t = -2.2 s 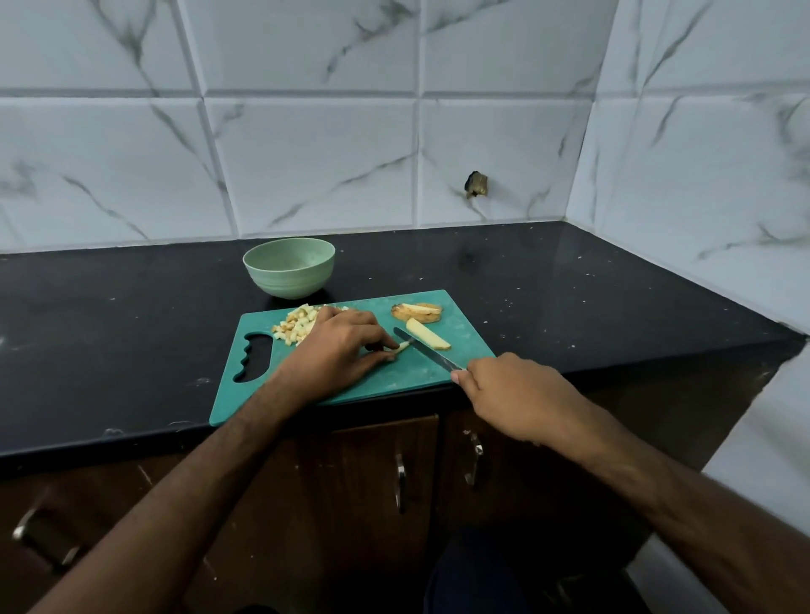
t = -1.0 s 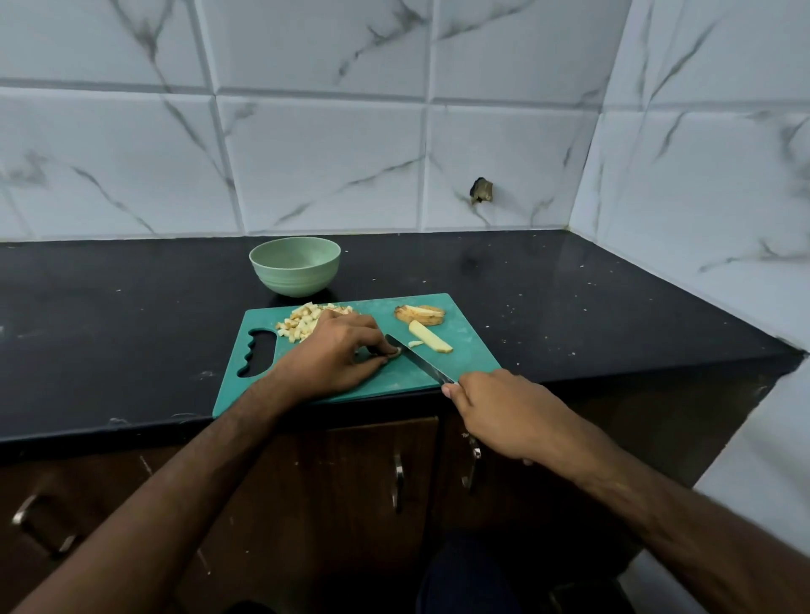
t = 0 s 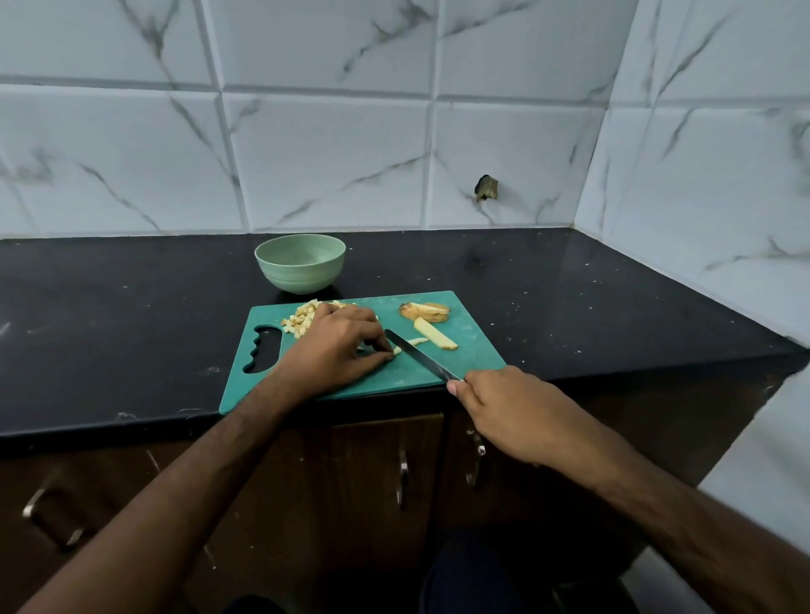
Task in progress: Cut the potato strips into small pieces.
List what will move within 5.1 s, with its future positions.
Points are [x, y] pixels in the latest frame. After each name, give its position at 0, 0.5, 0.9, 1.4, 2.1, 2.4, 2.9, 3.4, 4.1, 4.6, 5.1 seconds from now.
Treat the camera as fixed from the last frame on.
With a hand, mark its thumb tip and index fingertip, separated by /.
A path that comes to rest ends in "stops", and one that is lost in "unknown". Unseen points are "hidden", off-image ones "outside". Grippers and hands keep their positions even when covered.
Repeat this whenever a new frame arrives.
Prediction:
kitchen knife with black handle: [438, 370] [455, 381] [477, 299] [478, 269] [477, 270] [477, 271] [455, 317] [473, 360] [480, 350] [461, 358] [452, 360]
pale potato strip: [433, 335] [433, 335] [433, 335] [433, 335] [434, 330] [417, 333] [414, 340] [414, 343] [412, 342] [409, 344] [406, 346]
left hand: [391, 353]/[386, 352] [387, 349]/[381, 342] [399, 343]/[422, 333] [379, 324]/[374, 325] [434, 328]/[418, 318] [407, 336]/[411, 328] [403, 351]/[413, 337] stops
right hand: [445, 376]/[470, 410] [464, 390]/[494, 420] [489, 311]/[502, 346] [482, 284]/[480, 314] [483, 284]/[480, 314] [483, 285]/[481, 315] [466, 322]/[479, 354] [482, 367]/[503, 397] [492, 359]/[513, 386] [468, 365]/[491, 396] [459, 367]/[482, 397]

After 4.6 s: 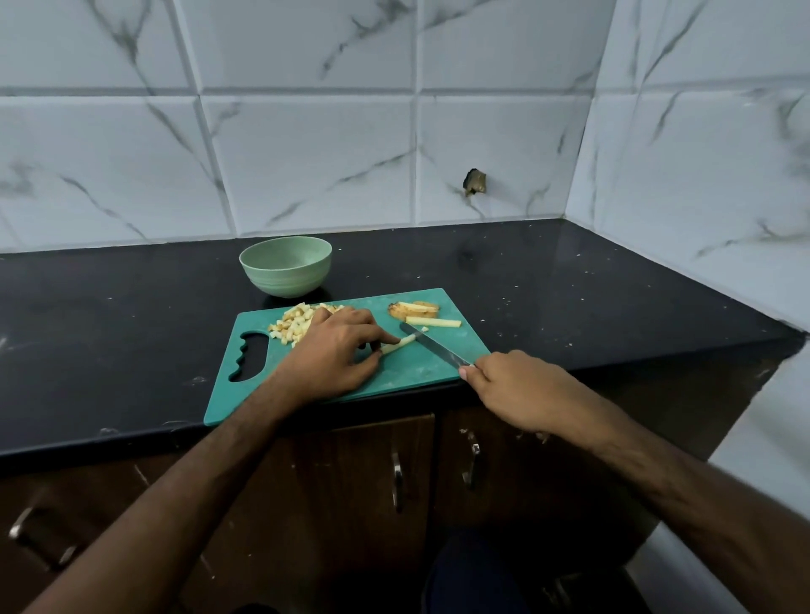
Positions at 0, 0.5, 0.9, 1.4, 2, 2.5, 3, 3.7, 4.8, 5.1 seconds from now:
kitchen knife with black handle: [449, 357] [440, 359] [440, 358] [434, 358] [438, 369] [435, 367] [437, 361] [438, 364] [488, 328] [492, 264]
left hand: [381, 351]/[396, 340] [384, 351]/[397, 339] [385, 351]/[394, 342] [386, 351]/[391, 342] [384, 354]/[389, 347] [385, 352]/[385, 348] [383, 352]/[380, 348] [381, 351]/[376, 343] [380, 341]/[386, 333] [416, 333]/[438, 325]
right hand: [457, 363]/[482, 394] [448, 366]/[472, 396] [447, 367]/[471, 396] [443, 364]/[468, 395] [443, 378]/[464, 406] [441, 376]/[466, 406] [447, 369]/[474, 402] [449, 372]/[479, 406] [501, 332]/[531, 363] [502, 277]/[502, 313]

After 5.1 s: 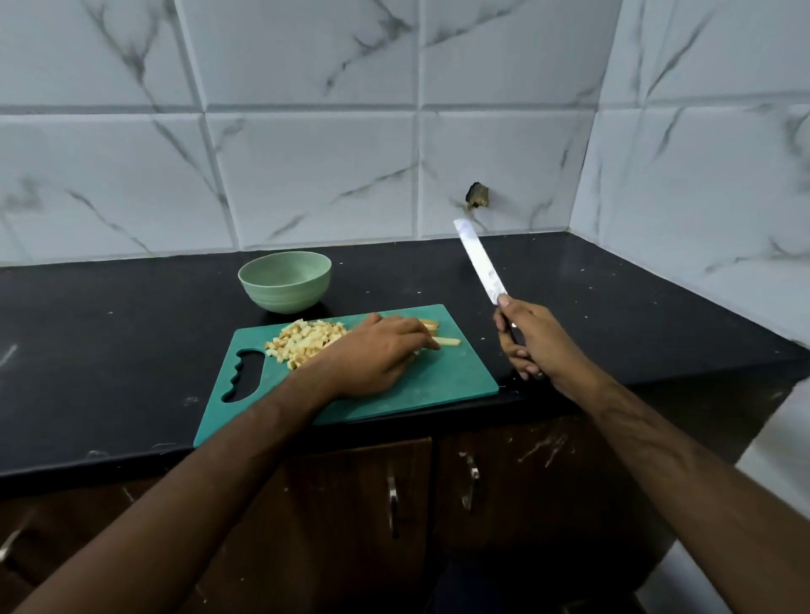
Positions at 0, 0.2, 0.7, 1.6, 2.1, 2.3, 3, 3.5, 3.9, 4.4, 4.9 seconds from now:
kitchen knife with black handle: [491, 282] [496, 277] [489, 282] [492, 281] [475, 290] [451, 332] [469, 377] [461, 375] [457, 367] [450, 379] [442, 379]
pale potato strip: [437, 341] [437, 341] [437, 341] [427, 344] [413, 356] [410, 358] [406, 361] [404, 362] [404, 361] [400, 363] [397, 364]
left hand: [413, 353]/[436, 344] [406, 356]/[417, 351] [366, 327]/[374, 325] [415, 344]/[414, 333] [382, 369]/[402, 359] [382, 366]/[400, 353] [386, 367]/[403, 354] [387, 367]/[404, 354] [388, 366]/[403, 354] [388, 367]/[403, 354] [387, 369]/[395, 361]
right hand: [501, 296]/[501, 333] [504, 292]/[502, 328] [501, 297]/[499, 333] [502, 297]/[499, 332] [485, 304]/[485, 341] [464, 344]/[476, 376] [476, 388]/[494, 415] [471, 385]/[491, 412] [465, 377]/[486, 406] [456, 387]/[481, 417] [448, 388]/[468, 416]

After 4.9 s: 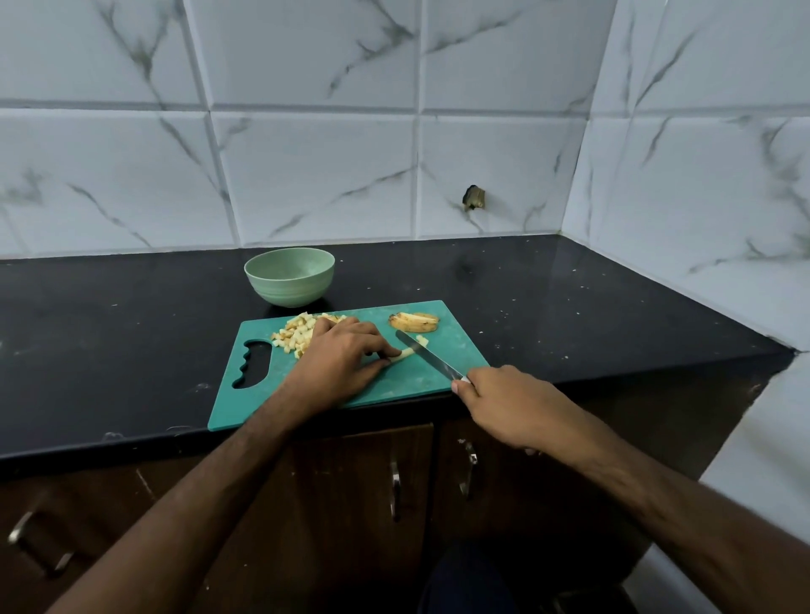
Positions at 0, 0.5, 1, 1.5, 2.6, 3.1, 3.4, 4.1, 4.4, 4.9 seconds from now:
kitchen knife with black handle: [444, 367] [453, 372] [437, 372] [434, 378] [426, 377] [478, 344] [478, 287] [467, 279] stops
left hand: [391, 359]/[399, 351] [388, 361]/[393, 356] [390, 362]/[393, 356] [389, 362]/[388, 359] [386, 361]/[383, 359] [384, 357]/[383, 344] [418, 354]/[424, 335] [370, 335]/[369, 333] [352, 298]/[362, 299] [412, 313]/[414, 310]
right hand: [450, 375]/[469, 403] [457, 380]/[481, 406] [442, 380]/[463, 404] [438, 386]/[458, 408] [431, 387]/[454, 414] [491, 353]/[519, 385] [486, 302]/[490, 335] [475, 294]/[477, 324] stops

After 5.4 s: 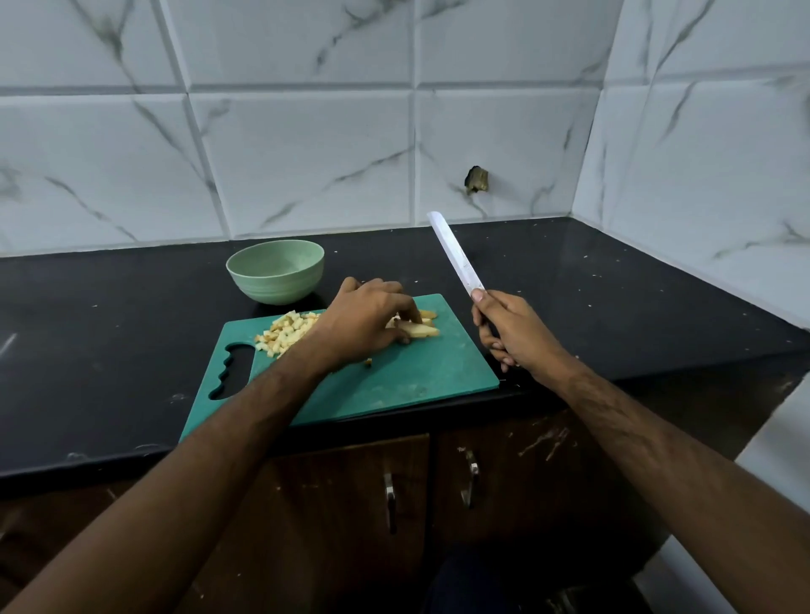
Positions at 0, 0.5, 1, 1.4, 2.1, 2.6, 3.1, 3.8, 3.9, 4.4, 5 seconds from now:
kitchen knife with black handle: [467, 273] [463, 277] [457, 364] [447, 369] [446, 381] [439, 366] [457, 357] [444, 366] [446, 366] [431, 381] [422, 385]
potato strip with skin: [416, 329] [412, 356] [412, 358] [412, 359] [409, 361] [406, 361] [399, 359] [392, 357] [388, 358] [386, 362] [381, 363]
left hand: [407, 334]/[419, 318] [378, 371]/[382, 365] [402, 364]/[401, 355] [409, 361]/[398, 357] [407, 359]/[395, 357] [407, 360]/[395, 356] [398, 355]/[396, 345] [385, 360]/[392, 352] [381, 359]/[385, 352] [382, 358]/[382, 358] [380, 361]/[371, 363]
right hand: [474, 289]/[476, 323] [469, 294]/[475, 328] [465, 372]/[489, 403] [453, 379]/[476, 411] [450, 393]/[483, 419] [443, 370]/[469, 389] [468, 361]/[487, 399] [450, 375]/[477, 403] [454, 379]/[485, 408] [433, 388]/[459, 410] [426, 395]/[454, 422]

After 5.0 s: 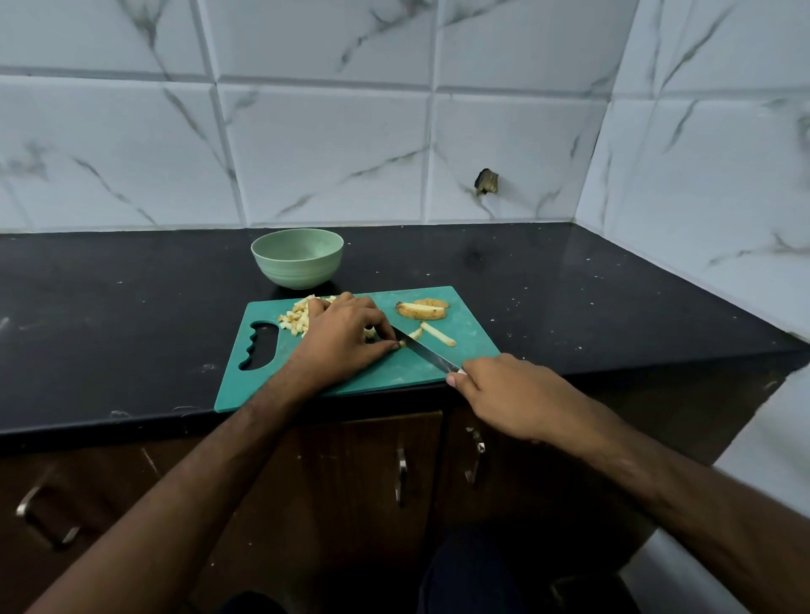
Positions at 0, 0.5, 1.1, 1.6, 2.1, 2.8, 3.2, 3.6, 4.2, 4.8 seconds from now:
kitchen knife with black handle: [440, 362] [474, 282] [476, 267] [478, 269] [469, 286] [486, 357] [484, 342] [476, 363] [467, 363] [463, 368]
slender potato strip: [438, 334] [438, 334] [438, 334] [431, 337] [430, 338] [425, 339] [424, 338] [420, 339] [416, 341] [413, 343]
left hand: [399, 341]/[390, 342] [412, 341]/[430, 335] [399, 321]/[410, 315] [423, 336]/[412, 329] [415, 340]/[415, 333] [408, 343]/[413, 339] [407, 342]/[412, 338] [407, 341]/[414, 337] [407, 342]/[412, 338] [410, 342]/[406, 342]
right hand: [443, 371]/[469, 396] [486, 300]/[497, 334] [484, 285]/[488, 316] [484, 285]/[487, 318] [475, 302]/[478, 328] [492, 365]/[511, 395] [490, 353]/[504, 380] [481, 372]/[498, 395] [472, 375]/[490, 399] [469, 379]/[487, 402]

